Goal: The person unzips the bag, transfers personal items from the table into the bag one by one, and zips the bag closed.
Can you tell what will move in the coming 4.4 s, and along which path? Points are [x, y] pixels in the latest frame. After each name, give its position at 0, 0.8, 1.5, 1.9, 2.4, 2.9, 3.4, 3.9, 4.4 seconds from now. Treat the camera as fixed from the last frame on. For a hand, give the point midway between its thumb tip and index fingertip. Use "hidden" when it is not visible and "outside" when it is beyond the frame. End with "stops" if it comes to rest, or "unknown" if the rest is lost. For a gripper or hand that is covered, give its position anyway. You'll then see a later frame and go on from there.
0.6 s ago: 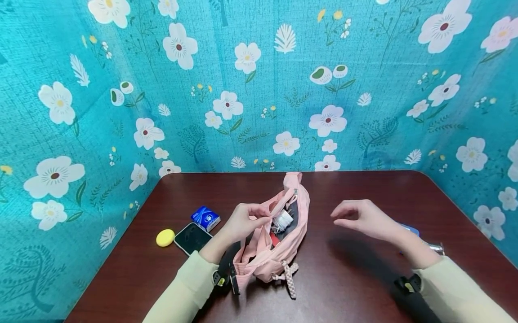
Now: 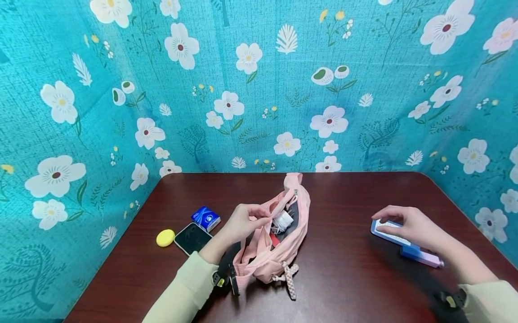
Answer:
blue ID card holder: [392, 231] [394, 231] [394, 232] [394, 232] [394, 232] [392, 232] [394, 229] [389, 223] [368, 216]
right hand: [380, 225] [390, 232] [390, 234] [394, 232] [394, 233] [391, 231] [392, 224] [391, 213] [370, 205]

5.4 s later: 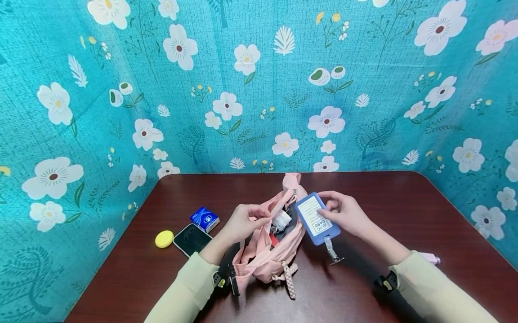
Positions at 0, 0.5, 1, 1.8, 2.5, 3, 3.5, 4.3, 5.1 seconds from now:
blue ID card holder: [317, 218] [302, 219] [293, 217] [285, 220] [285, 220] [285, 224] [282, 225] hidden hidden
right hand: [322, 205] [309, 205] [302, 202] [291, 209] [291, 225] [288, 220] [287, 223] [335, 226] [384, 238]

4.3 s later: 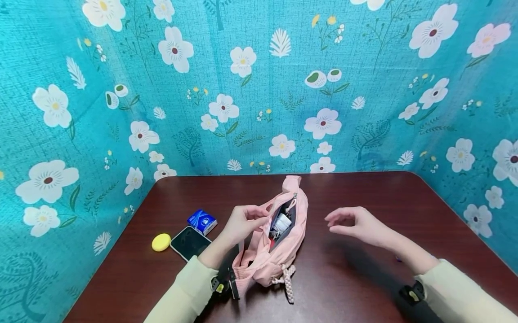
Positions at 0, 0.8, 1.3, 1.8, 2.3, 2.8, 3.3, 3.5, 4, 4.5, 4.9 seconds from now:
blue and pink cosmetic tube: [414, 257] [414, 257] [414, 257] [414, 257] [414, 256] [415, 258] [402, 245] [392, 237] [365, 225] [335, 219] [322, 216]
right hand: [332, 227] [381, 238] [401, 247] [411, 254] [416, 260] [419, 261] [405, 249] [395, 240] [367, 228] [337, 222] [324, 219]

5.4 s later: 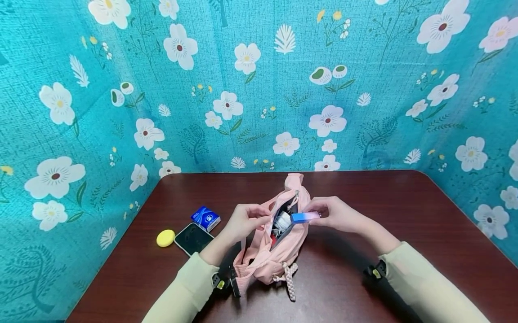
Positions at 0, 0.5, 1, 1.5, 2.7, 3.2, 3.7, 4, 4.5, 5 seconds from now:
blue and pink cosmetic tube: [306, 216] [289, 221] [283, 226] [284, 233] [279, 236] stops
right hand: [310, 219] [294, 223] [288, 226] [291, 224] [298, 200] [300, 198] [304, 197] [304, 194] [301, 191] [297, 190]

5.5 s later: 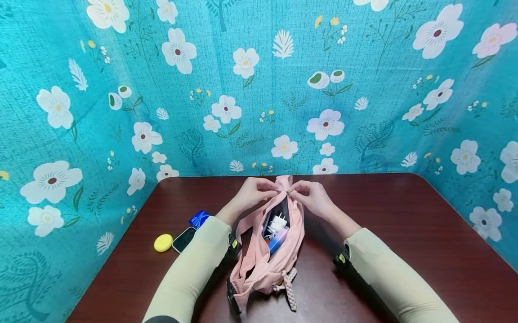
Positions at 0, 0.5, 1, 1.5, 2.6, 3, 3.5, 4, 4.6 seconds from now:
right hand: [294, 193] [291, 193] [290, 194] [291, 194] [292, 219] [291, 216] [292, 213] [293, 214] [281, 263]

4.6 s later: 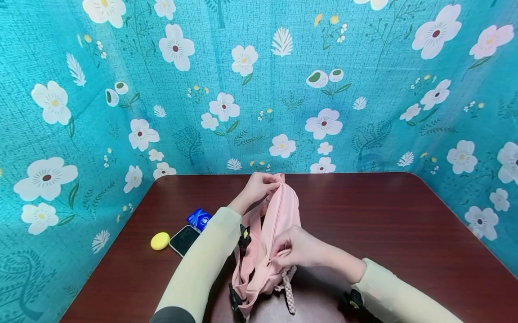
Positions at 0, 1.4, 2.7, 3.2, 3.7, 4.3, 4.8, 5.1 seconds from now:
pink waist bag: [271, 242] [271, 243] [274, 243] [273, 242] [277, 239] [281, 238] stops
left hand: [285, 184] [281, 186] [268, 253] [267, 260] [270, 251] [276, 247] stops
right hand: [278, 262] [283, 251] [288, 246] [286, 247] [295, 247] [299, 254] [295, 265] [295, 263]

